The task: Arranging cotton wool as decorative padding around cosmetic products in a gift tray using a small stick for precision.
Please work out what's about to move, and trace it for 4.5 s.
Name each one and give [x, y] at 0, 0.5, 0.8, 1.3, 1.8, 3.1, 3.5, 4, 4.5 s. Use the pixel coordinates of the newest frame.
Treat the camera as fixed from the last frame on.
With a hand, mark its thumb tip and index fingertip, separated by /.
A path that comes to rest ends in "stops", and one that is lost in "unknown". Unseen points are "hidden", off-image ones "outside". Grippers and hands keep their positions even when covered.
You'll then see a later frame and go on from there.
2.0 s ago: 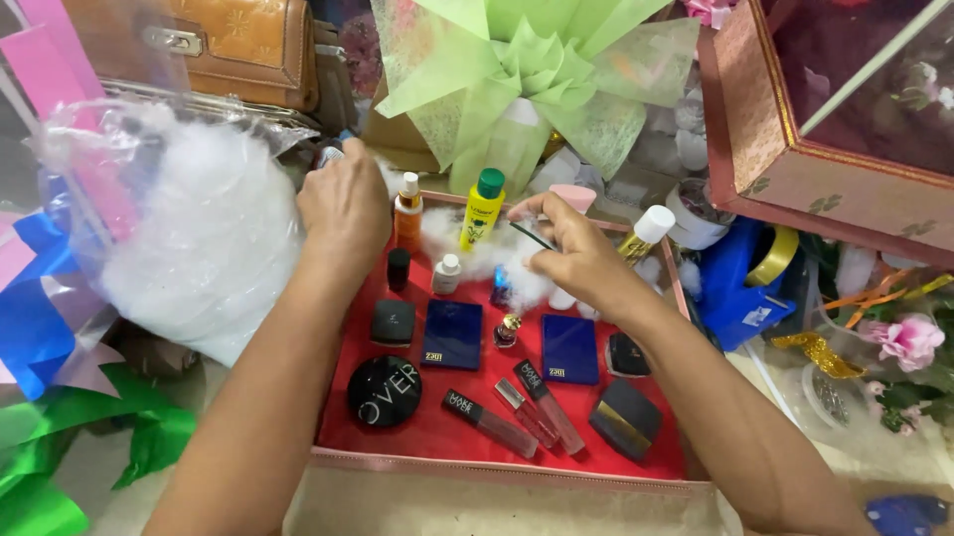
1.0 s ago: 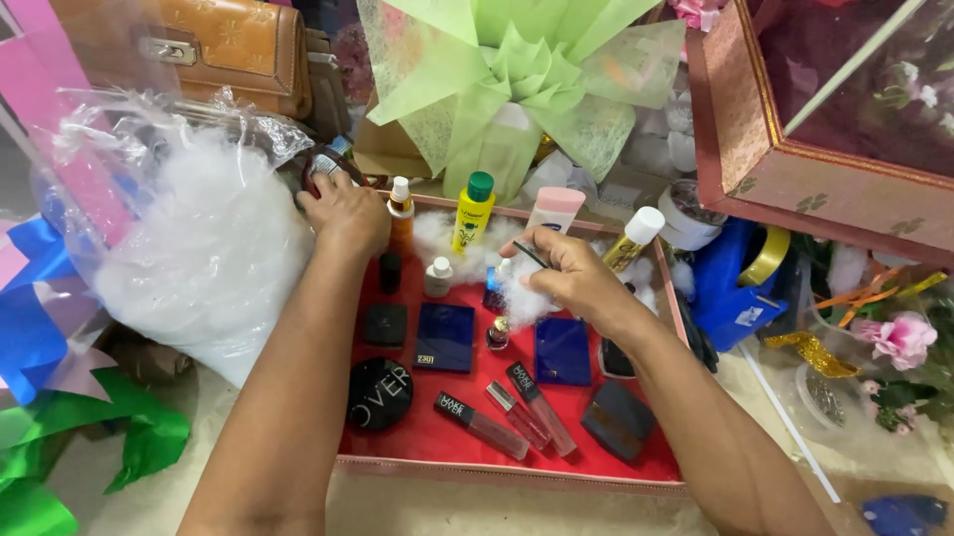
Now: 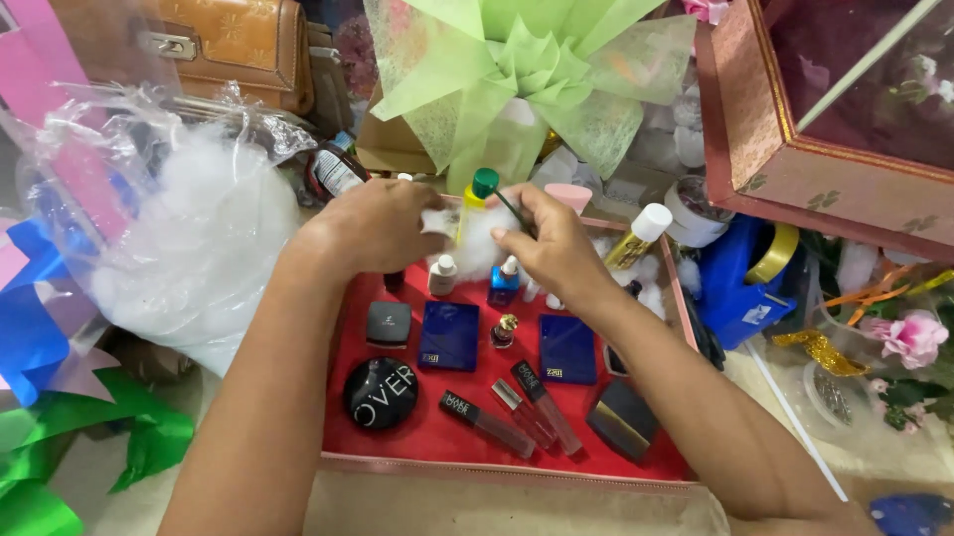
thin green stick: [511, 210] [508, 158] [542, 146] [449, 219] [457, 208] [436, 224] [450, 220] [446, 222] hidden
left hand: [439, 230]/[431, 212] [384, 219]/[381, 218] [401, 218]/[402, 222] [395, 248]/[392, 247] [384, 254]/[385, 253] [384, 252]/[385, 249] [381, 239]/[381, 240] [384, 249]/[382, 245] [384, 248]/[380, 247]
right hand: [493, 241]/[484, 210] [501, 187]/[484, 182] [533, 162]/[509, 167] [465, 193]/[449, 204] [477, 185]/[461, 196] [439, 226]/[425, 217] [458, 220]/[443, 215] [448, 224]/[433, 217] [451, 236]/[441, 235]

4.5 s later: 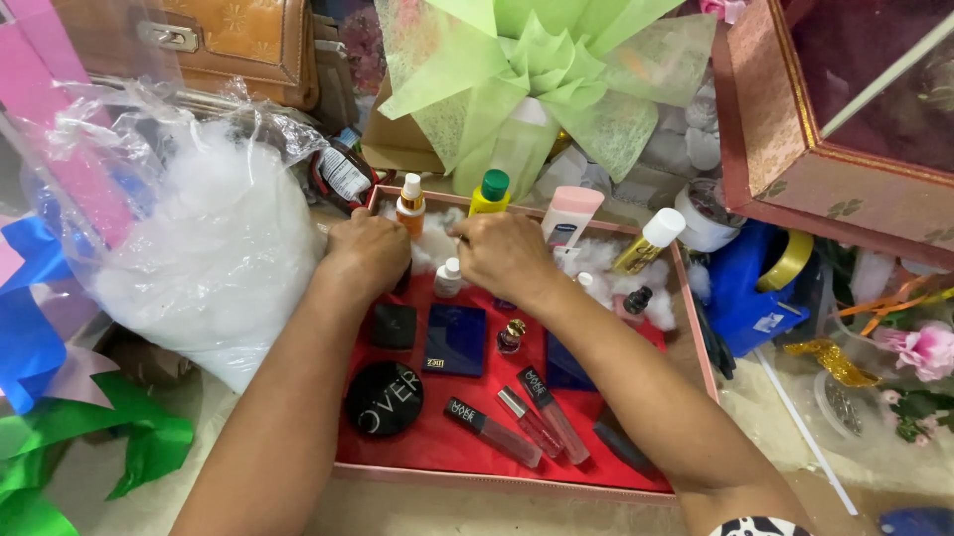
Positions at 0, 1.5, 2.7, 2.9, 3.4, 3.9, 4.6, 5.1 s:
thin green stick: hidden [488, 205] [497, 232] [486, 239] [533, 238] [534, 242] [542, 230] [326, 248]
clear plastic bag of cotton wool: [201, 238] [201, 238] [201, 238] [201, 238] [221, 258] [242, 255] [253, 276] [249, 288]
left hand: [391, 246]/[386, 245] [432, 245]/[441, 188] [431, 233]/[451, 184] [417, 232]/[457, 167] [48, 32]/[137, 15] [221, 161]/[158, 177] [275, 234]/[195, 194] [226, 236]/[200, 225]
right hand: [461, 237]/[451, 235] [496, 203]/[487, 198] [516, 233]/[501, 227] [510, 235]/[490, 233] [559, 232]/[538, 235] [553, 236]/[538, 237] [571, 225]/[551, 229] [363, 252]/[343, 248]

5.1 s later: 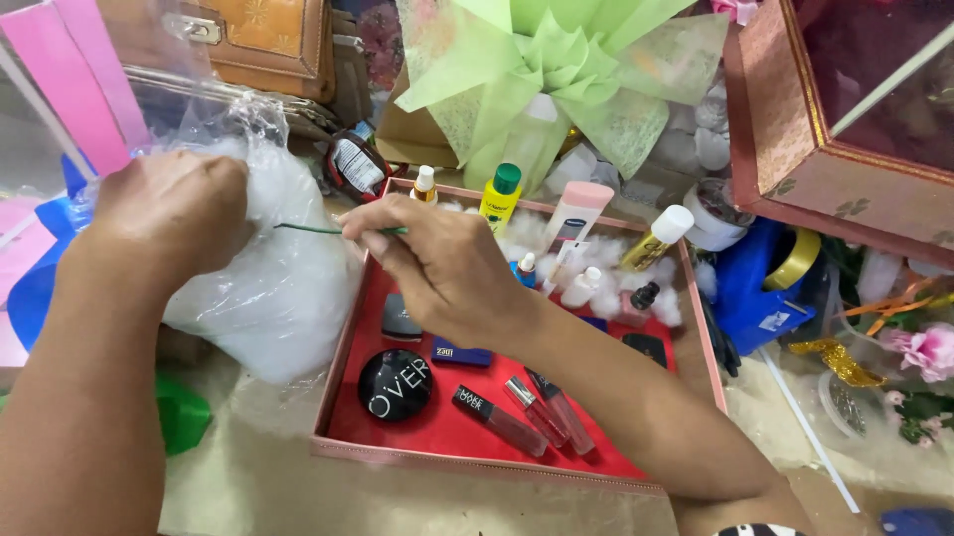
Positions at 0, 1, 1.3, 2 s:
thin green stick: [340, 231] [339, 217] [498, 161] [591, 284]
large cotton wool clump: hidden [105, 80] [359, 223] [535, 265]
clear plastic bag of cotton wool: [261, 275] [232, 252] [222, 217] [222, 217]
left hand: [240, 222]/[216, 211] [127, 121]/[117, 91] [383, 243]/[391, 189] [506, 289]/[540, 205]
right hand: [375, 236]/[356, 232] [364, 203]/[348, 208] [524, 146]/[502, 157] [572, 254]/[572, 282]

